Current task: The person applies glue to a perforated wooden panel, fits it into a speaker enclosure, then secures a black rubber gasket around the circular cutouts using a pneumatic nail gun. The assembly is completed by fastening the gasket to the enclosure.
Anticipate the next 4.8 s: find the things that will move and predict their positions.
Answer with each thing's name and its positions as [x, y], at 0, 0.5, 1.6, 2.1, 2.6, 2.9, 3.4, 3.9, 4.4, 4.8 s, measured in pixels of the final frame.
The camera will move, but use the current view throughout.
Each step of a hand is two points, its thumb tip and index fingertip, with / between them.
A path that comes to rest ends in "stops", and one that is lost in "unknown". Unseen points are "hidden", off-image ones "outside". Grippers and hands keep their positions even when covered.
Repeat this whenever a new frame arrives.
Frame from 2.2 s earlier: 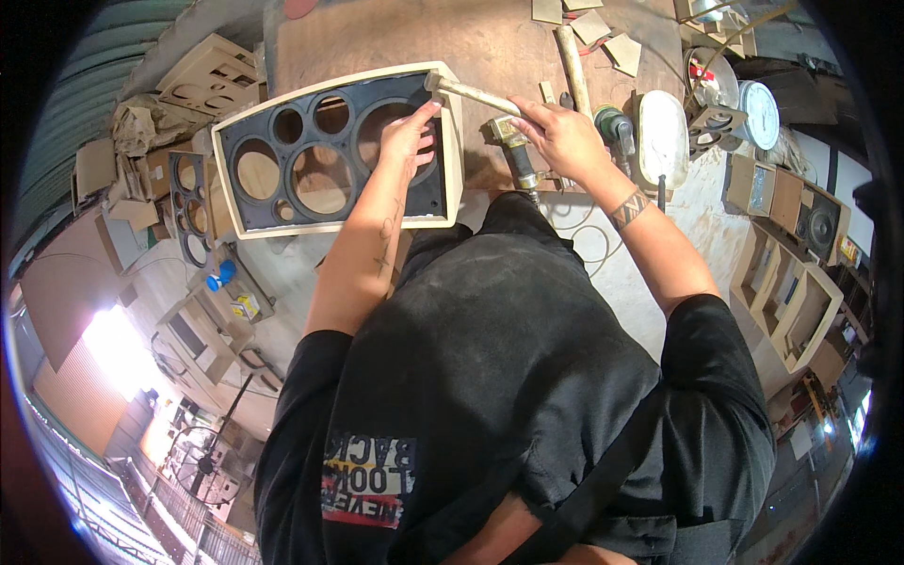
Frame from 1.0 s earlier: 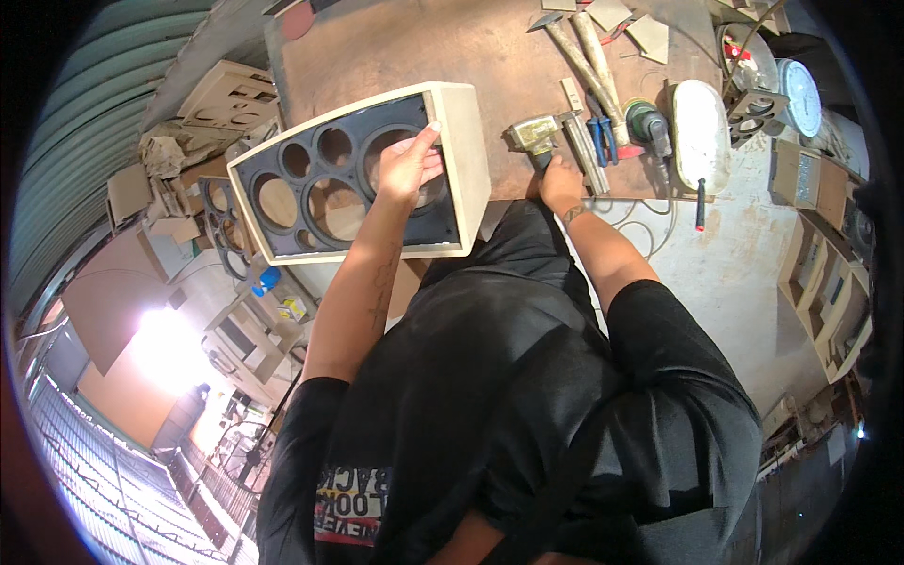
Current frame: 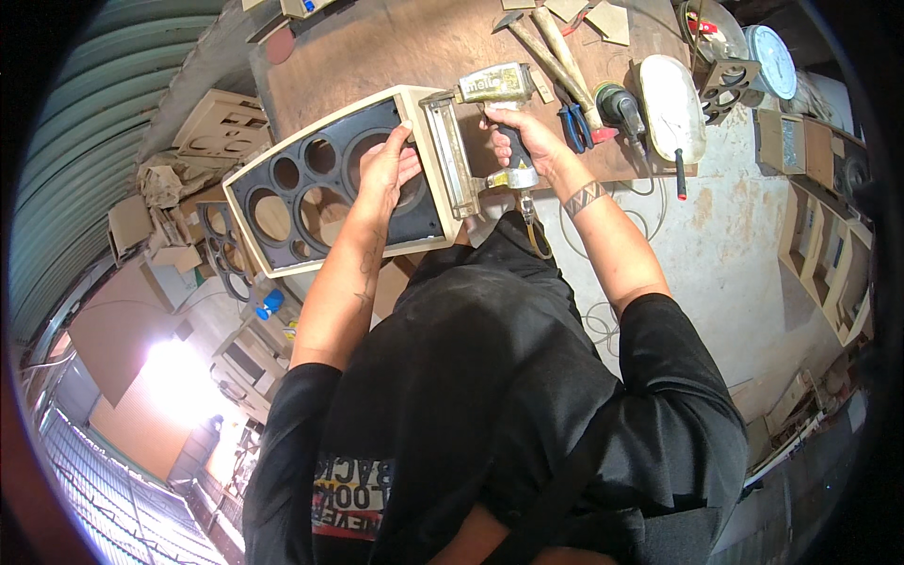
pneumatic nail gun: [483, 121] [483, 123] [485, 136] [521, 161] [542, 184] [530, 186] [537, 208] [526, 239] stops
small wooden spacer block: [401, 110] [400, 111] [400, 109] [398, 111] [435, 212] [434, 205] [437, 200] [445, 191] [455, 180] [450, 187]
left hand: [406, 124]/[407, 138] [406, 125]/[404, 140] [408, 124]/[402, 150] [406, 124]/[404, 128] [437, 227]/[436, 232] [437, 222]/[431, 220] [436, 216]/[424, 188] [448, 204]/[427, 167] [455, 196]/[437, 172] [453, 191]/[447, 185]
right hand: [489, 110]/[484, 126] [486, 110]/[482, 126] [492, 128]/[488, 141] [525, 154]/[524, 164] [543, 178]/[542, 185] [532, 183]/[533, 191] [538, 203]/[542, 215] [531, 229]/[532, 237] [529, 238]/[533, 247] [525, 236]/[533, 247]

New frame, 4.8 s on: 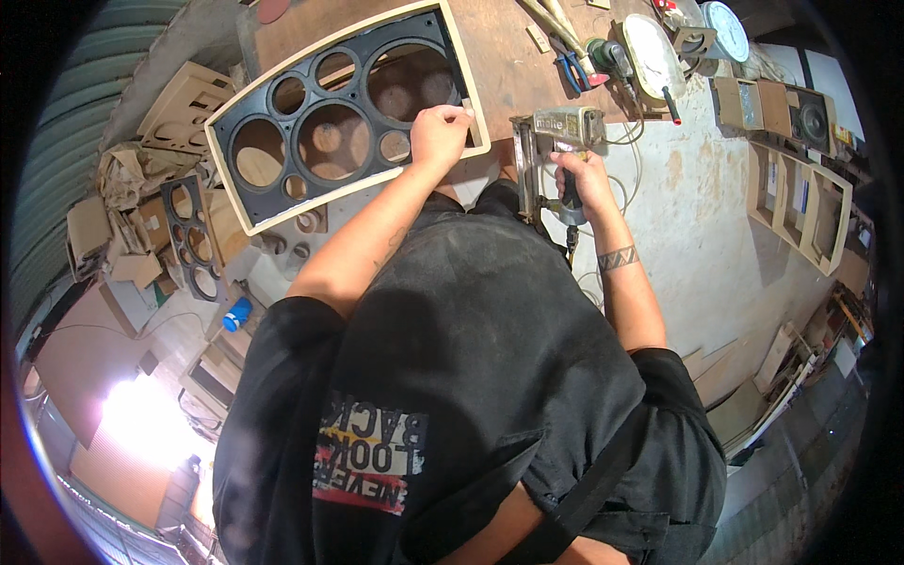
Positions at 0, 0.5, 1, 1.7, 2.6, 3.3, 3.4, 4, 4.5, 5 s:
wooden speaker enclosure with black perforated panel: [346, 116] [343, 117] [342, 118] [346, 116] [344, 117] [347, 119] [350, 119] [353, 119] [355, 122] [363, 128]
pneumatic nail gun: [558, 155] [551, 151] [557, 150] [556, 144] [563, 138] [530, 80] [531, 81] [535, 99] [522, 88] [522, 88]
small wooden spacer block: [469, 113] [475, 117] [475, 115] [469, 117] [470, 120] [457, 106] [462, 101] [469, 98] [469, 88] [474, 95]
left hand: [475, 114]/[464, 114] [485, 113]/[468, 119] [488, 112]/[468, 123] [482, 118]/[443, 119] [486, 122]/[441, 107] [457, 100]/[447, 108] [463, 94]/[455, 102] [474, 109]/[465, 105] [474, 97]/[461, 95] [480, 92]/[461, 105]
right hand: [553, 155]/[561, 166] [544, 152]/[551, 162] [549, 152]/[553, 160] [552, 146]/[559, 153] [557, 140]/[563, 147] [526, 103]/[533, 71] [523, 105]/[529, 68] [536, 85]/[535, 81] [486, 76]/[453, 69] [482, 78]/[462, 73]

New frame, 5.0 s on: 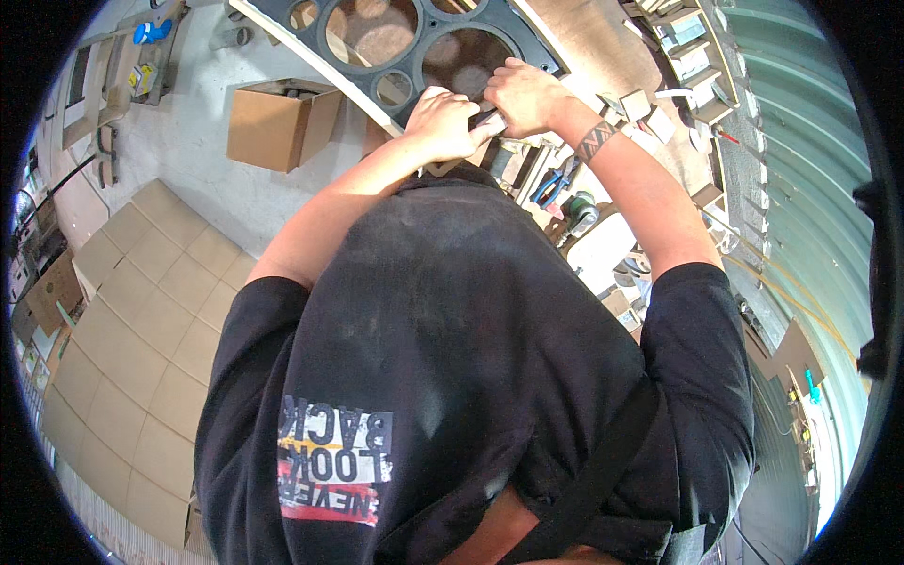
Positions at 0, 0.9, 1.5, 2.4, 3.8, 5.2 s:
wooden speaker enclosure with black perforated panel: [405, 42] [400, 35] [388, 30] [407, 19] [424, 18] [427, 16]
pneumatic nail gun: [514, 161] [514, 161] [511, 149] [517, 180] [468, 197] [460, 203]
small wooden spacer block: [487, 124] [485, 119] [482, 107] [491, 92] [490, 87] [494, 81]
left hand: [493, 130]/[471, 115] [482, 120]/[480, 110] [468, 119]/[464, 110] [480, 114]/[468, 111] [475, 108]/[466, 106] [479, 101]/[465, 100]
right hand: [508, 124]/[505, 105] [505, 123]/[502, 105] [508, 164]/[530, 151] [504, 182]/[510, 182] [490, 199]/[467, 198] [474, 207]/[457, 202]

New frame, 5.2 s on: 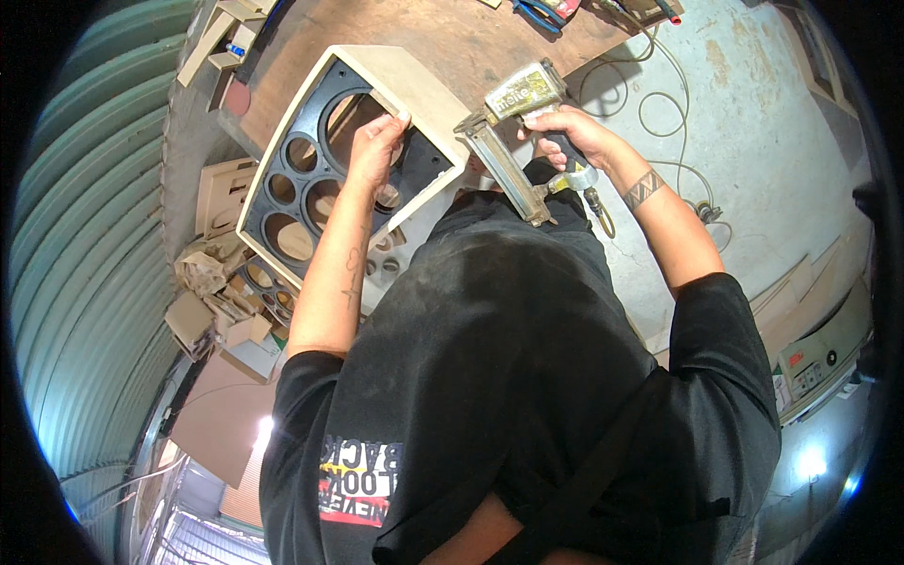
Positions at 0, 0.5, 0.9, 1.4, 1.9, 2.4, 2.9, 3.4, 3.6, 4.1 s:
wooden speaker enclosure with black perforated panel: [343, 158] [341, 154] [342, 153] [345, 169] [345, 169] [345, 169] [348, 174] [343, 171] [323, 166] [306, 143]
pneumatic nail gun: [525, 134] [527, 139] [546, 137] [657, 155] [620, 132] [521, 52] [499, 73] stops
small wooden spacer block: [384, 105] [383, 98] [383, 98] [400, 158] [315, 265] [406, 317] [326, 265] [342, 220] [353, 209] [362, 151]
left hand: [406, 115]/[411, 125] [403, 106]/[406, 117] [402, 108]/[404, 114] [396, 174]/[391, 165] [323, 274]/[325, 269] [409, 316]/[411, 315] [333, 264]/[328, 264] [354, 225]/[348, 222] [368, 216]/[367, 212] [378, 164]/[379, 162]
right hand: [528, 121]/[525, 137] [531, 129]/[530, 143] [556, 122]/[541, 134] [651, 146]/[653, 157] [622, 155]/[621, 132] [520, 76]/[519, 38] [471, 72]/[486, 67] [435, 64]/[460, 103] [341, 20]/[375, 17] [461, 105]/[476, 73]

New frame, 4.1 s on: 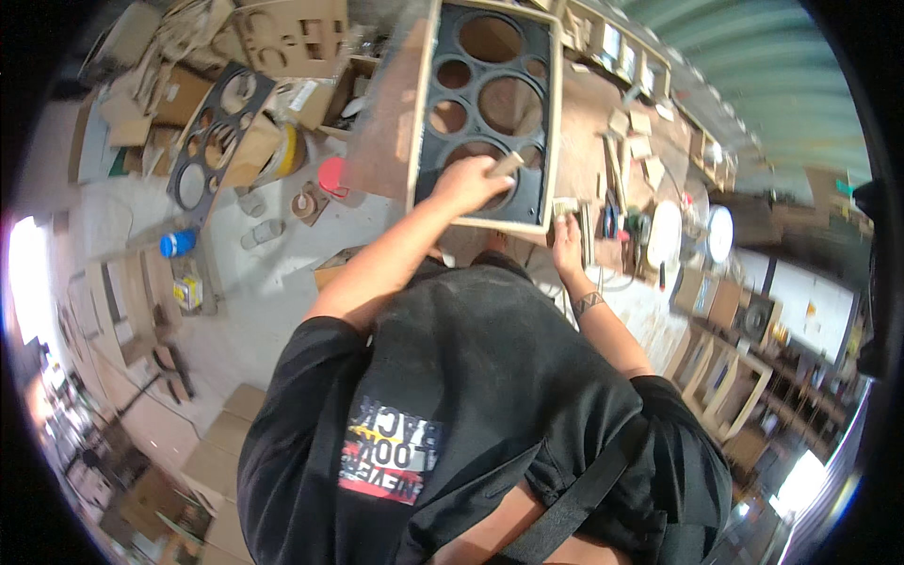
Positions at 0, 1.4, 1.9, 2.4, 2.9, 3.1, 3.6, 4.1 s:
wooden speaker enclosure with black perforated panel: [484, 110] [475, 115] [464, 150] [468, 135] [477, 133] stops
wooden-handled hammer: hidden [606, 166] [609, 162] [630, 243] [557, 249] [555, 248] [550, 250] [546, 249]
small wooden spacer block: [504, 165] [473, 221] [498, 227] [505, 220] [517, 219] stops
left hand: [507, 185]/[491, 181] [484, 225]/[482, 213] [482, 232]/[479, 222] [491, 220]/[476, 213] [507, 218]/[487, 216] [511, 217]/[489, 214] stops
right hand: [555, 218]/[566, 213] [588, 248]/[591, 248] [608, 197]/[612, 199] [610, 239]/[605, 237] [546, 255]/[553, 250] [544, 253]/[553, 251] [540, 256]/[551, 252] [537, 256]/[547, 252]

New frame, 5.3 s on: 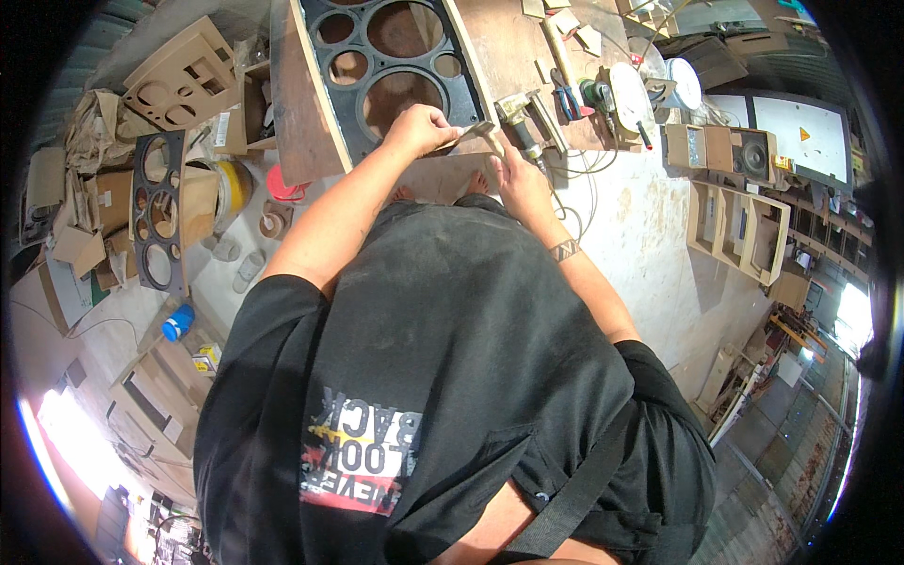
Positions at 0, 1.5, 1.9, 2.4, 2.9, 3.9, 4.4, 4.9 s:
wooden-handled hammer: [497, 148] [446, 157] [424, 159] [413, 163] [409, 164] [417, 160] [445, 143] [535, 188]
small wooden spacer block: [463, 133] [391, 157] [384, 159] stops
left hand: [460, 135]/[444, 136] [370, 168]/[369, 161] [366, 170]/[366, 162] [362, 169]/[365, 165] [364, 168]/[366, 164] [358, 169]/[356, 165] stops
right hand: [496, 160]/[507, 160] [451, 169]/[456, 154] [432, 169]/[439, 154] [422, 174]/[429, 159] [419, 176]/[426, 161] [425, 172]/[433, 162] [447, 154]/[451, 140] [530, 198]/[532, 191]

